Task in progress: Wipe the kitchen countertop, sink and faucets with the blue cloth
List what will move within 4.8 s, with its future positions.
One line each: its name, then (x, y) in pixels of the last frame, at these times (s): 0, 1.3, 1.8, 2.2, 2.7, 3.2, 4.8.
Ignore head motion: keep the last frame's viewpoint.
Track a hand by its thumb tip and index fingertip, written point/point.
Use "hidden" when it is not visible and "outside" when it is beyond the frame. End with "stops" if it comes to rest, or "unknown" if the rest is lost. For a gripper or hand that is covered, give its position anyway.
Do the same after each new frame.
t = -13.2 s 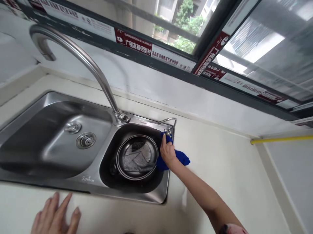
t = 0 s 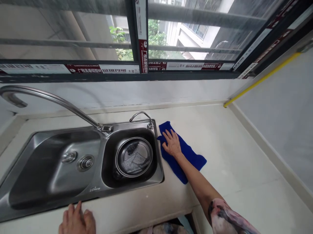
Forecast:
blue cleaning cloth: (179, 153) (170, 167) (171, 163) (201, 192) outside outside (255, 223)
right hand: (165, 142)/(163, 132) (158, 152)/(155, 143) (164, 151)/(162, 142) (197, 175)/(197, 163) outside outside (269, 200)/(282, 200)

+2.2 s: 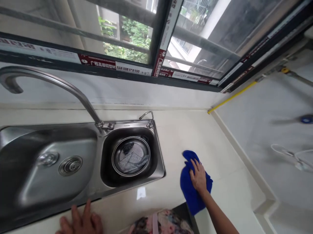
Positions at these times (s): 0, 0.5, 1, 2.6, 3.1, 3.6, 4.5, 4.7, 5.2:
blue cleaning cloth: (195, 183) outside outside (231, 203) (236, 191) (231, 176) (191, 152) (191, 160) (189, 163)
right hand: (191, 169)/(191, 159) (231, 223)/(235, 213) outside (238, 184)/(246, 183) (248, 178)/(258, 183) (230, 157)/(239, 158) (178, 147)/(180, 136) (178, 158)/(180, 145) (190, 162)/(191, 156)

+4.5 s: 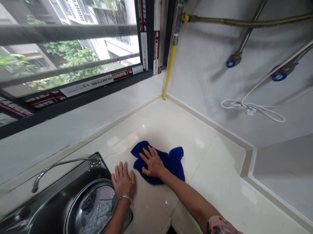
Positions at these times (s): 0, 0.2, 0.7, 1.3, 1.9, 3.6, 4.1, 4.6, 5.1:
blue cleaning cloth: (159, 162) (162, 174) (163, 176) (164, 191) (141, 190) (149, 149) (135, 134) (121, 151) (146, 177)
left hand: (130, 171)/(125, 163) (129, 171)/(125, 163) (130, 172)/(126, 163) (157, 198)/(157, 188) (109, 170)/(114, 158) unknown
right hand: (142, 169)/(139, 154) (147, 181)/(143, 164) (163, 175)/(163, 165) (164, 180)/(164, 175) (172, 169)/(176, 158) (144, 150)/(142, 141) (127, 135)/(129, 127) (113, 157)/(109, 149) (140, 183)/(133, 173)

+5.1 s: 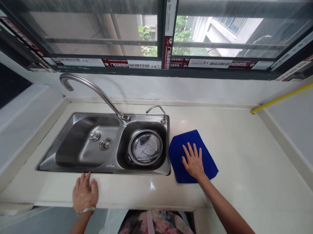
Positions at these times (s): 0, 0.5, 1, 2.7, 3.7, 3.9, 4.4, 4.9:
blue cleaning cloth: (192, 157) (186, 186) (135, 196) (48, 193) (86, 140) (70, 119) (97, 118) (115, 123)
left hand: (93, 180)/(89, 174) (92, 185)/(85, 177) (51, 231)/(55, 215) outside (55, 180)/(52, 174) (55, 181)/(53, 175) stops
right hand: (184, 156)/(183, 145) (179, 182)/(180, 170) (129, 189)/(130, 173) (29, 205)/(26, 193) (82, 134)/(84, 133) (73, 125)/(67, 125) (98, 122)/(95, 122) (114, 126)/(114, 127)

